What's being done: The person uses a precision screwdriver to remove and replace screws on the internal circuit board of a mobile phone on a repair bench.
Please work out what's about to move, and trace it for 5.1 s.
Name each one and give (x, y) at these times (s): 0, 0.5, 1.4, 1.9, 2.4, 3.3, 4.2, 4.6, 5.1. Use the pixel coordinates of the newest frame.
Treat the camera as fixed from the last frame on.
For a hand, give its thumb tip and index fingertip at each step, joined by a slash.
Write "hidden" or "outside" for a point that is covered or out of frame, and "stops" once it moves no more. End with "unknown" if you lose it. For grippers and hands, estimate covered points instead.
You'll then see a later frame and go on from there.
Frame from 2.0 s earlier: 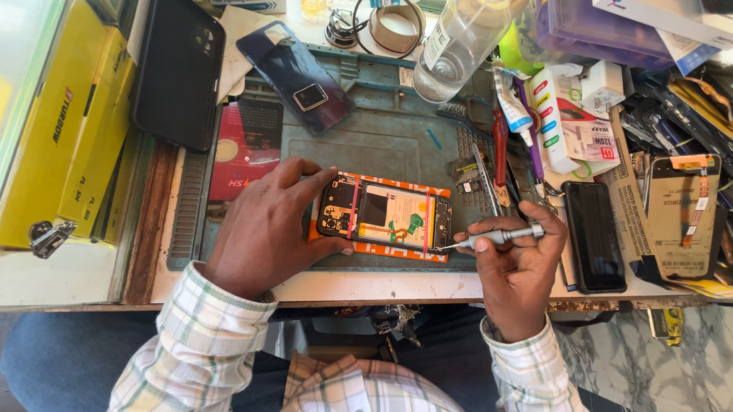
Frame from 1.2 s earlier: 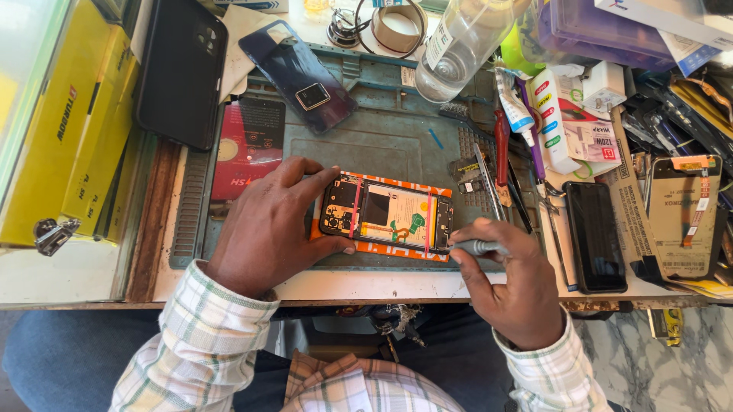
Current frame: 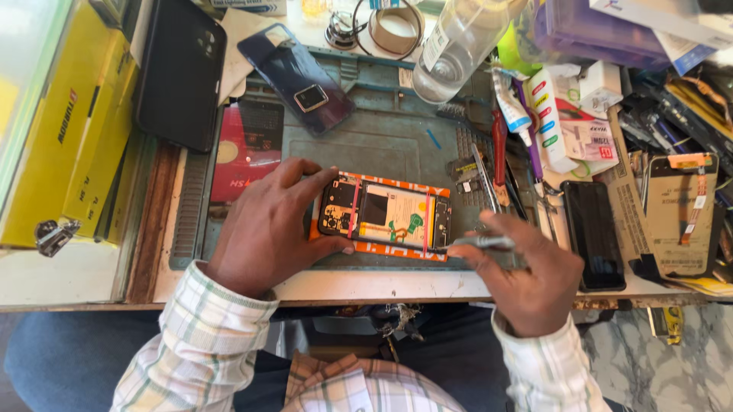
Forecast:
silver precision screwdriver: (482, 243) (476, 241) (547, 230) (538, 224) (535, 224) (552, 228) (504, 233) stops
right hand: (461, 249)/(487, 208) (457, 250)/(484, 207) (531, 227)/(602, 200) (520, 221)/(578, 194) (517, 223)/(568, 196) (539, 219)/(597, 199) (491, 231)/(538, 194) stops

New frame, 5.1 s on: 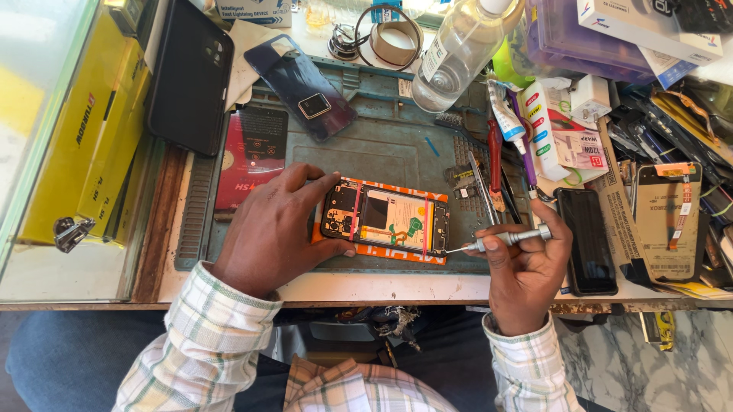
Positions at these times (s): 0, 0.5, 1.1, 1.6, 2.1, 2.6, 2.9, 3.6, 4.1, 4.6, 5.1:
silver precision screwdriver: (502, 239) (483, 240) (464, 244) (462, 245) (461, 245) (459, 246) (457, 248) (456, 252) (452, 255) (460, 252) (497, 246)
left hand: (344, 251)/(335, 175) (394, 271)/(401, 220) (397, 272)/(402, 254) (395, 271)/(397, 259) (397, 272)/(396, 258) (391, 274)/(395, 257) (392, 274)/(395, 257) (389, 274)/(395, 258) (387, 275)/(388, 262) (391, 268)/(391, 254) (390, 269)/(390, 257)
right hand: (490, 237)/(533, 202) (472, 244)/(512, 202) (453, 250)/(491, 206) (449, 250)/(489, 207) (448, 249)/(489, 207) (446, 252)/(485, 210) (446, 254)/(482, 217) (440, 261)/(482, 224) (440, 266)/(477, 226) (449, 261)/(488, 221) (478, 249)/(528, 215)

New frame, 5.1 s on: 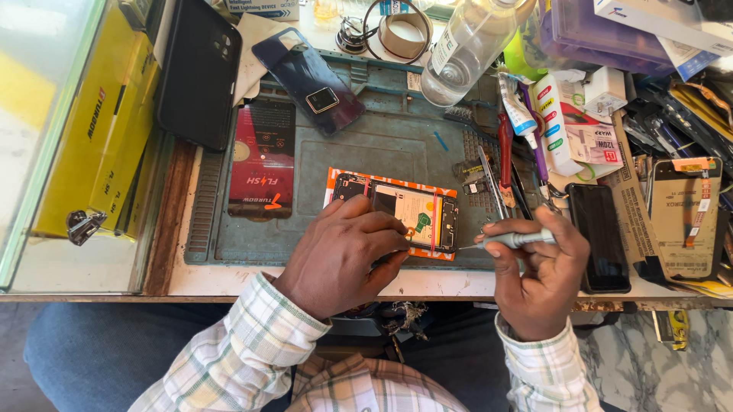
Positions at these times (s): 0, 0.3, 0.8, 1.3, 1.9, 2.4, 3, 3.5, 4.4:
silver precision screwdriver: (511, 240) (497, 241) (497, 241) (489, 236) (486, 241) (486, 245) (522, 241) (484, 246) (462, 241)
right hand: (492, 243)/(545, 209) (480, 246)/(526, 210) (478, 244)/(522, 208) (484, 248)/(509, 198) (481, 250)/(498, 209) (483, 251)/(496, 209) (510, 245)/(565, 207) (472, 254)/(525, 207) (459, 250)/(500, 210)

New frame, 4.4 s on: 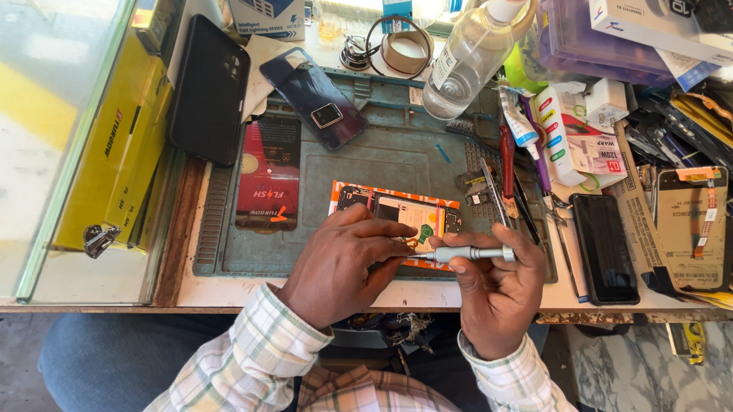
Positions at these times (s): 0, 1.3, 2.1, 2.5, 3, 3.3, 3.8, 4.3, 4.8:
silver precision screwdriver: (462, 254) (459, 259) (481, 247) (505, 197) (496, 199) (495, 200) (504, 190) (496, 191) (496, 191)
left hand: (398, 265)/(405, 254) (397, 264)/(407, 252) (401, 264)/(412, 225) (401, 262)/(397, 204) (401, 262)/(394, 200) (400, 263)/(394, 202) stops
right hand: (459, 263)/(498, 223) (455, 269)/(497, 235) (469, 252)/(517, 227) (497, 200)/(541, 158) (485, 204)/(520, 162) (482, 204)/(515, 163) (500, 181)/(538, 143) (491, 179)/(521, 146) (491, 179)/(520, 146)

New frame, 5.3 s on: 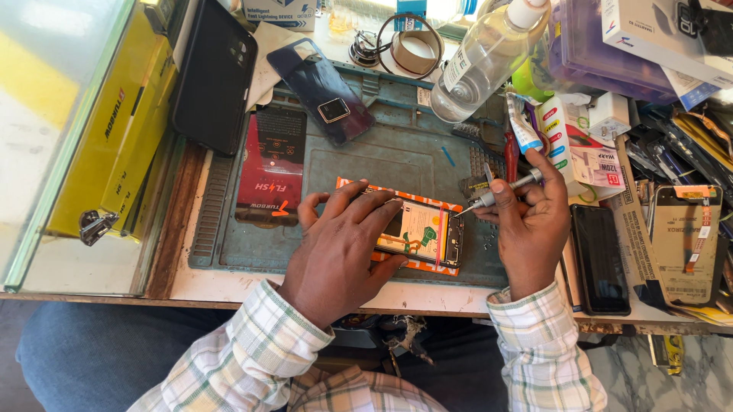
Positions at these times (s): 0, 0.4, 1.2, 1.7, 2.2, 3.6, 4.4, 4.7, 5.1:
silver precision screwdriver: (499, 193) (499, 193) (498, 193) (500, 193) (501, 193) (501, 194) (498, 196) (483, 200) (478, 198)
right hand: (495, 182)/(527, 151) (496, 181)/(526, 150) (495, 179)/(522, 153) (495, 180)/(527, 152) (494, 182)/(528, 152) (494, 184)/(533, 151) (486, 192)/(529, 154) (478, 202)/(496, 160) (464, 207)/(485, 162)

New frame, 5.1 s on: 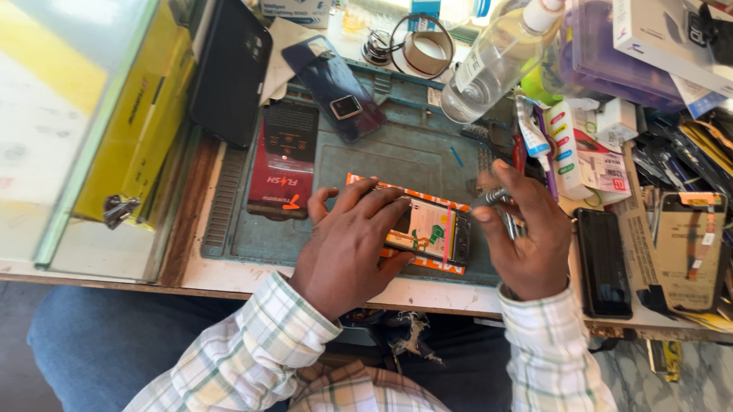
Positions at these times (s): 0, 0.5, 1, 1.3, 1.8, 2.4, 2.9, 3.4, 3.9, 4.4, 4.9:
silver precision screwdriver: (490, 199) (504, 201) (503, 202) (503, 199) (505, 203) (509, 198) (485, 209) (512, 194) (521, 197) (507, 196) (506, 198)
right hand: (476, 208)/(499, 163) (480, 198)/(515, 164) (478, 205)/(513, 166) (486, 203)/(519, 162) (486, 206)/(517, 172) (492, 199)/(526, 158) (500, 221)/(482, 190) (511, 201)/(507, 175) (514, 197)/(560, 159) (501, 198)/(535, 162) (502, 198)/(535, 164)

